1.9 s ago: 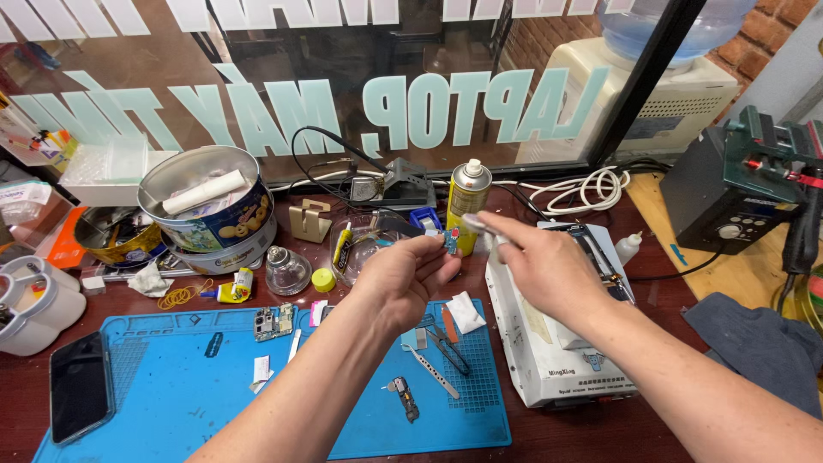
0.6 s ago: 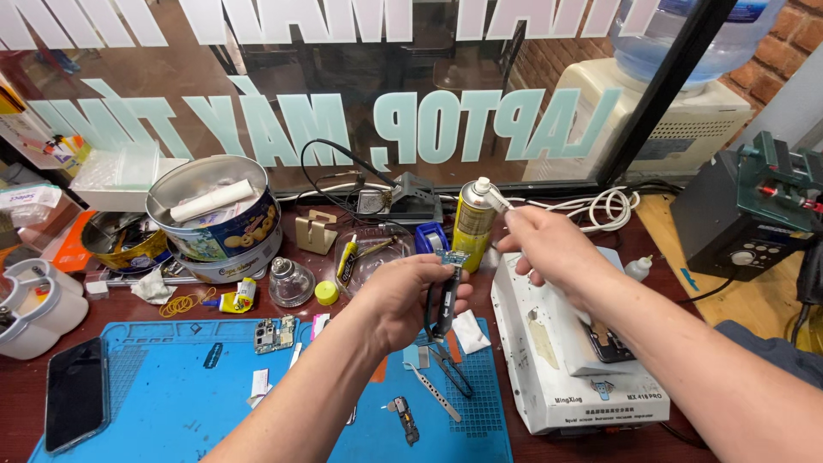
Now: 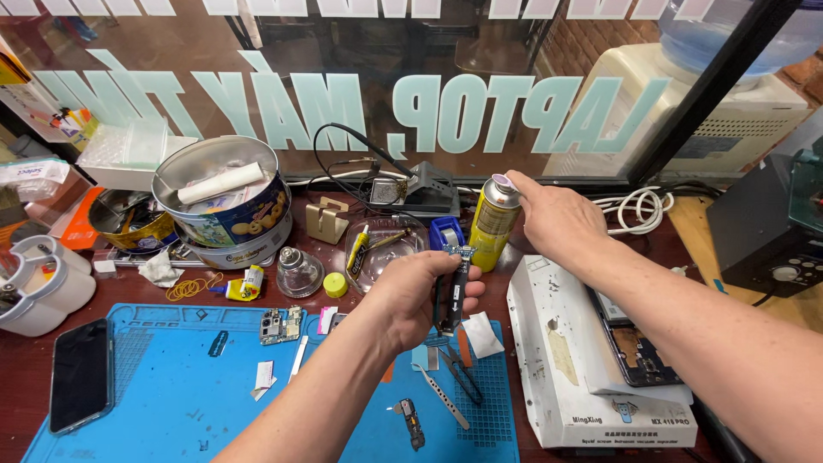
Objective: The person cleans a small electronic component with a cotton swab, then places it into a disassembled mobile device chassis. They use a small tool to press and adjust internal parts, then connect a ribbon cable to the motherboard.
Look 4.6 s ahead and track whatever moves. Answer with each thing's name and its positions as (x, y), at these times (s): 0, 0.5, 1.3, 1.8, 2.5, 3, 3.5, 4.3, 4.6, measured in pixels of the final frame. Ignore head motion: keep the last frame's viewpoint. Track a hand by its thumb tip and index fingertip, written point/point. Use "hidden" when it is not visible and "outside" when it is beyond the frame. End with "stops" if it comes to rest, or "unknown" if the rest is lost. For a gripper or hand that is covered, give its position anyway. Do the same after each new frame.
white toothbrush: (512, 188) (506, 194) (501, 232) (506, 237) (478, 266) (499, 269) (526, 247) (546, 234) (530, 234)
small circuit board with flex cable: (458, 279) (463, 280) (460, 286) (458, 287) (459, 290) (473, 293) (482, 293) (501, 282) (484, 280)
left hand: (453, 256)/(466, 262) (457, 256)/(473, 264) (456, 262)/(470, 269) (454, 264)/(464, 270) (457, 264)/(472, 270) (467, 267)/(490, 277) (473, 271)/(492, 277) (477, 256)/(486, 259) (461, 263)/(469, 265)
right hand: (523, 198)/(512, 181) (521, 207)/(508, 186) (509, 247)/(487, 204) (520, 264)/(502, 227) (498, 283)/(472, 238) (518, 282)/(492, 241) (538, 263)/(524, 229) (512, 267)/(508, 236) (499, 270)/(495, 238)

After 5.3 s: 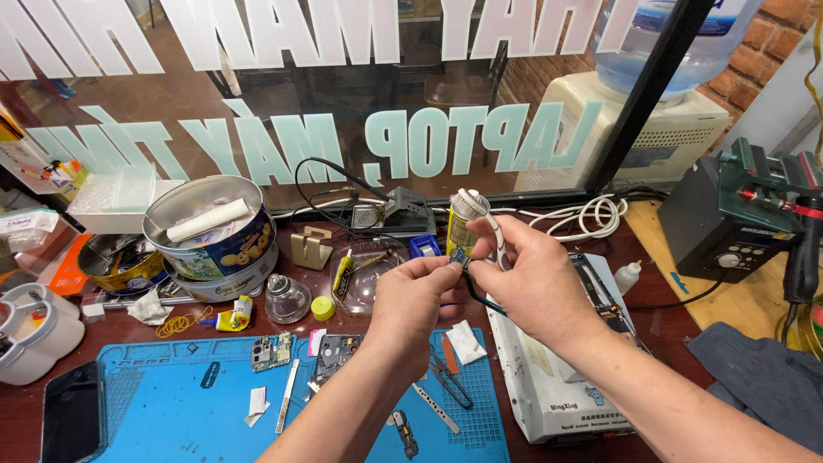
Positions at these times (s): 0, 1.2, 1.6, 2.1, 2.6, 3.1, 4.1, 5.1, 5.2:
white toothbrush: (496, 231) (556, 245) (556, 243) (600, 236) (579, 274) (548, 216) (486, 202) (491, 245) (475, 259)
small circuit board with flex cable: (467, 274) (532, 284) (535, 287) (526, 289) (529, 296) (490, 291) (459, 285) stops
left hand: (458, 264)/(460, 267) (529, 280)/(528, 286) (526, 278)/(529, 287) (513, 272)/(515, 277) (517, 283)/(517, 288) (475, 277)/(478, 284) (441, 270)/(438, 259) (442, 269)/(442, 257) (443, 266)/(442, 254)
right hand: (473, 269)/(469, 232) (539, 279)/(539, 245) (540, 280)/(535, 247) (568, 265)/(567, 255) (574, 290)/(575, 285) (550, 225)/(538, 214) (494, 211)/(482, 191) (496, 259)/(476, 223) (484, 274)/(456, 233)

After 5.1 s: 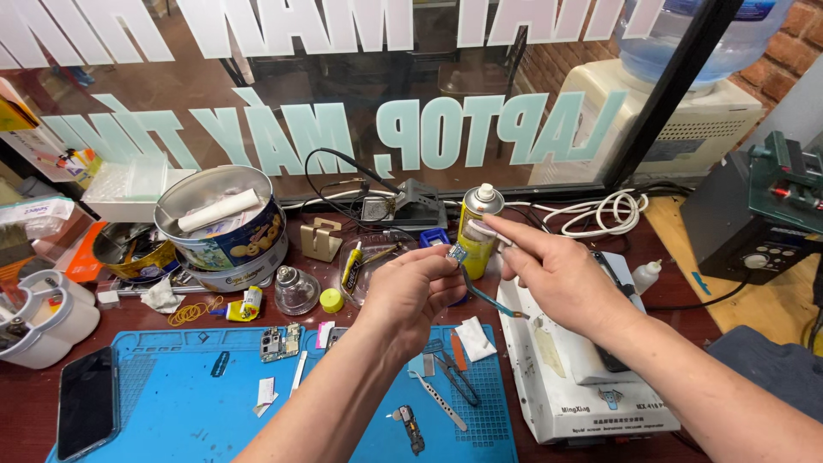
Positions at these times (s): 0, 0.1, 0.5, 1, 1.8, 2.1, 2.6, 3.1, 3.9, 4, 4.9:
white toothbrush: (500, 238) (483, 252) (503, 244) (506, 249) (510, 250) (510, 245) (509, 249) (506, 253) (514, 254) (501, 255) (512, 253)
left hand: (450, 261)/(449, 250) (450, 258)/(450, 246) (453, 265)/(453, 251) (457, 267)/(461, 255) (457, 264)/(461, 252) (455, 266)/(459, 254) (458, 263)/(467, 255) (460, 264)/(466, 257) (463, 267)/(470, 257) (461, 266)/(468, 257) (468, 257)/(468, 242)
right hand: (505, 253)/(485, 216) (492, 268)/(465, 226) (508, 261)/(490, 226) (512, 263)/(490, 225) (510, 267)/(500, 232) (518, 266)/(502, 227) (516, 266)/(501, 228) (514, 272)/(495, 233) (522, 273)/(505, 239) (515, 274)/(495, 236) (521, 270)/(505, 231)

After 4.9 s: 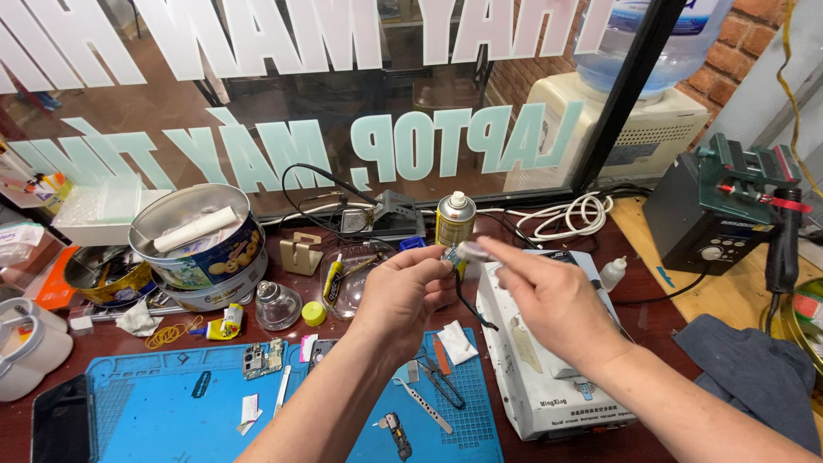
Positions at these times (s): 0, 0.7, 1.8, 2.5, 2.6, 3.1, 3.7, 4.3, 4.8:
white toothbrush: (487, 256) (467, 266) (598, 261) (570, 265) (575, 263) (583, 264) (590, 260) (561, 306) (474, 198)
small circuit board with flex cable: (458, 279) (452, 286) (541, 375) stops
short black ribbon cable: hidden hidden (580, 283) (580, 283) (580, 283) (580, 283) (589, 284) (511, 297) (442, 282)
left hand: (446, 263)/(446, 248) (445, 263)/(446, 251) (522, 356)/(518, 353) (520, 356)/(498, 336) (510, 351)/(490, 331) (495, 323)/(483, 312) (513, 310)/(507, 304) (491, 266)/(494, 272) (451, 258)/(461, 264)
right hand: (497, 272)/(480, 235) (480, 280)/(460, 242) (588, 290)/(586, 273) (573, 296)/(574, 283) (576, 293)/(574, 278) (583, 290)/(584, 276) (585, 300)/(590, 284) (533, 262)/(519, 272) (479, 206)/(469, 187)

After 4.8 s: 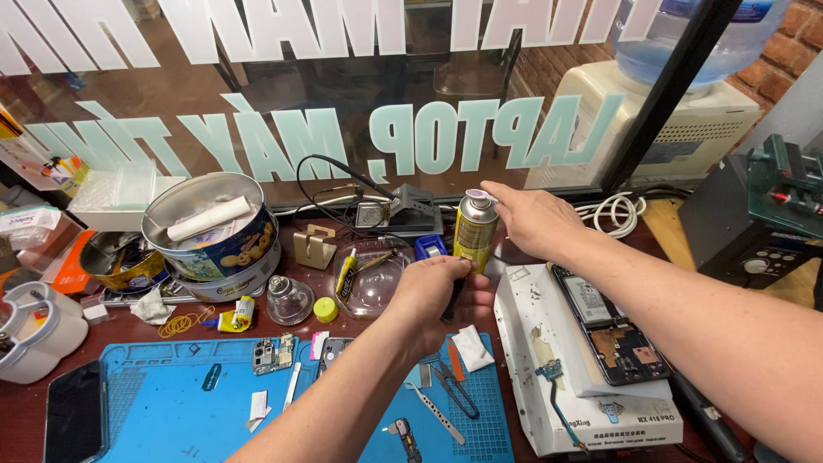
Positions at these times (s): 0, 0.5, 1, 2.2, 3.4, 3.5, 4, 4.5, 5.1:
white toothbrush: (491, 198) (491, 201) (491, 204) (527, 262) (499, 260) (497, 272) (503, 275) (496, 270) (518, 261)
right hand: (497, 207)/(487, 186) (496, 209)/(486, 190) (496, 211)/(485, 193) (522, 276)/(503, 247) (510, 279)/(493, 244) (508, 281)/(491, 246) (514, 281)/(496, 245) (514, 277)/(498, 241) (518, 275)/(503, 242)

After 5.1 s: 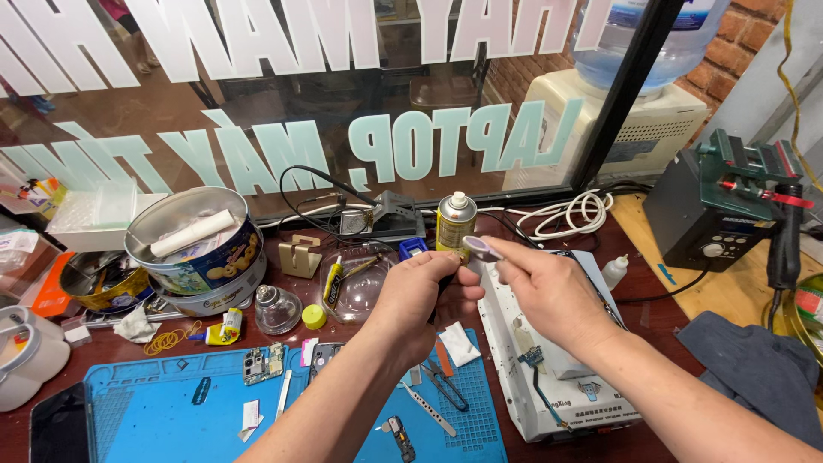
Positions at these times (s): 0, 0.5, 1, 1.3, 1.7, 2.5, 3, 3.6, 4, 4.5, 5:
white toothbrush: (492, 253) (491, 256) (486, 257) (504, 250) (498, 242) (485, 264) (467, 278) (487, 269) (493, 261) (493, 260) (499, 263)
short black ribbon cable: (441, 291) (440, 289) (441, 291) (440, 291) (438, 266) (413, 251) (404, 267) (403, 266) (407, 267) stops
left hand: (452, 258)/(462, 266) (453, 258)/(461, 267) (452, 256)/(461, 264) (443, 252)/(450, 255) (413, 243)/(425, 248) (441, 265)/(437, 273) (440, 262)/(440, 261) (446, 263)/(445, 264) (450, 268)/(449, 267) stops
right hand: (493, 266)/(478, 236) (493, 269)/(477, 238) (489, 269)/(473, 238) (504, 259)/(492, 239) (471, 273)/(469, 273) (487, 281)/(471, 240) (476, 293)/(459, 237) (495, 286)/(470, 239) (501, 283)/(478, 238) (498, 285)/(474, 240) (501, 289)/(478, 245)

